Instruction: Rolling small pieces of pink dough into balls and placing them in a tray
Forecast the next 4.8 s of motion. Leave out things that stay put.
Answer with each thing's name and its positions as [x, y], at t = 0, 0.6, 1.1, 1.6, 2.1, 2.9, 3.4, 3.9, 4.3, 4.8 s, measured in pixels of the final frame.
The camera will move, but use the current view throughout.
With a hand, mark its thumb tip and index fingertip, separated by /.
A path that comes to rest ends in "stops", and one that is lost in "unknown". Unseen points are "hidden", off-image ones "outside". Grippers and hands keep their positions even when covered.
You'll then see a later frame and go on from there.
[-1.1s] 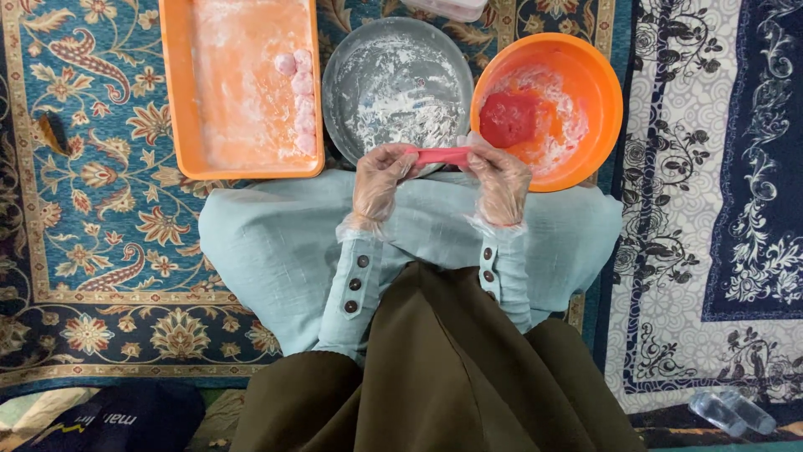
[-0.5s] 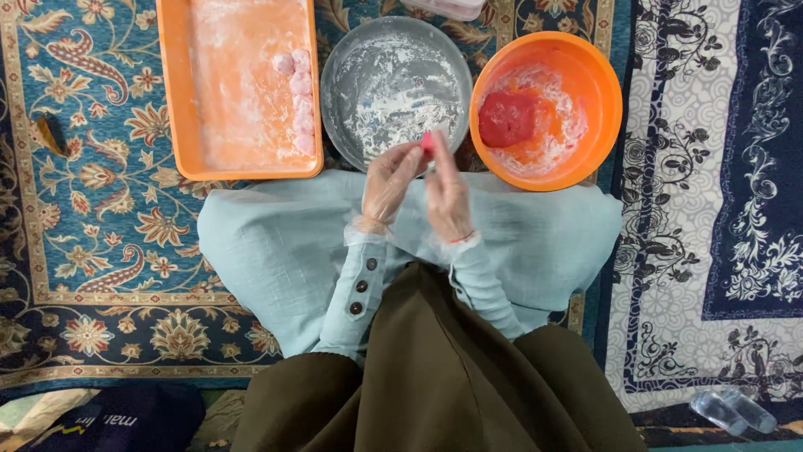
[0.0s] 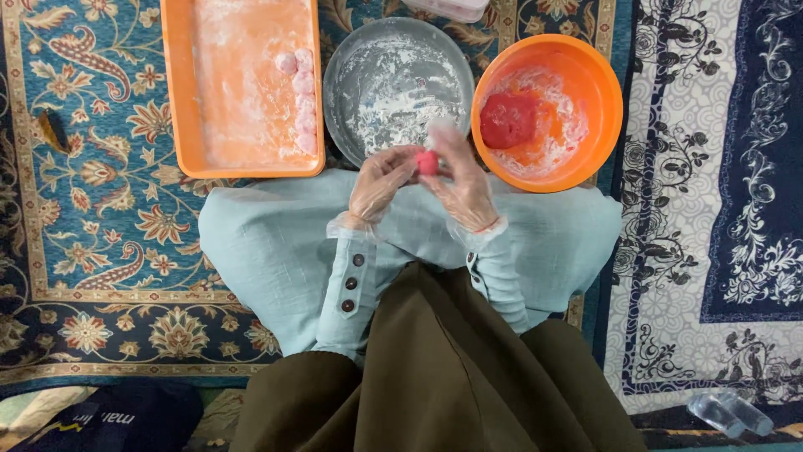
small piece of pink dough: [428, 162] [432, 161] [439, 153] [430, 137] [432, 158] [443, 158] [443, 145] [422, 149] [429, 162] [441, 159]
left hand: [420, 159]/[421, 147] [422, 153]/[419, 150] [406, 149]/[402, 144] [436, 151]/[430, 132] [421, 151]/[425, 145] [417, 152]/[416, 147] [423, 146]/[430, 139] [416, 145]/[418, 135] [427, 158]/[422, 152] [415, 155]/[409, 150]
right hand: [419, 174]/[434, 131] [442, 164]/[448, 150] [476, 154]/[481, 147] [451, 185]/[453, 129] [424, 173]/[445, 124] [471, 157]/[474, 146] [456, 155]/[464, 126] [450, 165]/[450, 131] [423, 169]/[426, 149] [467, 157]/[471, 148]

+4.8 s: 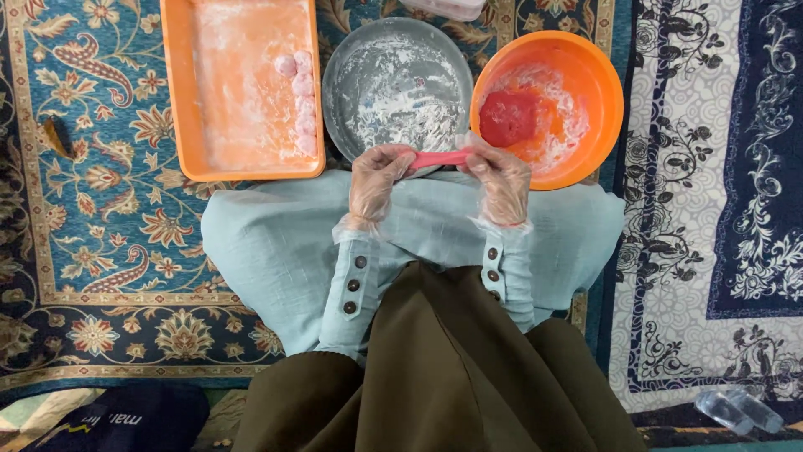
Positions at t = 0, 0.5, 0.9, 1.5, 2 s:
small piece of pink dough: [439, 158] [440, 145] [419, 148] [434, 161] [446, 159]
left hand: [414, 155]/[408, 150] [417, 142]/[424, 136] [419, 149]/[417, 133] [432, 158]/[424, 151] [422, 155]/[414, 150]
right hand: [465, 156]/[469, 147] [452, 152]/[459, 127] [448, 164]/[450, 130] [431, 166]/[435, 151] [474, 158]/[477, 147]

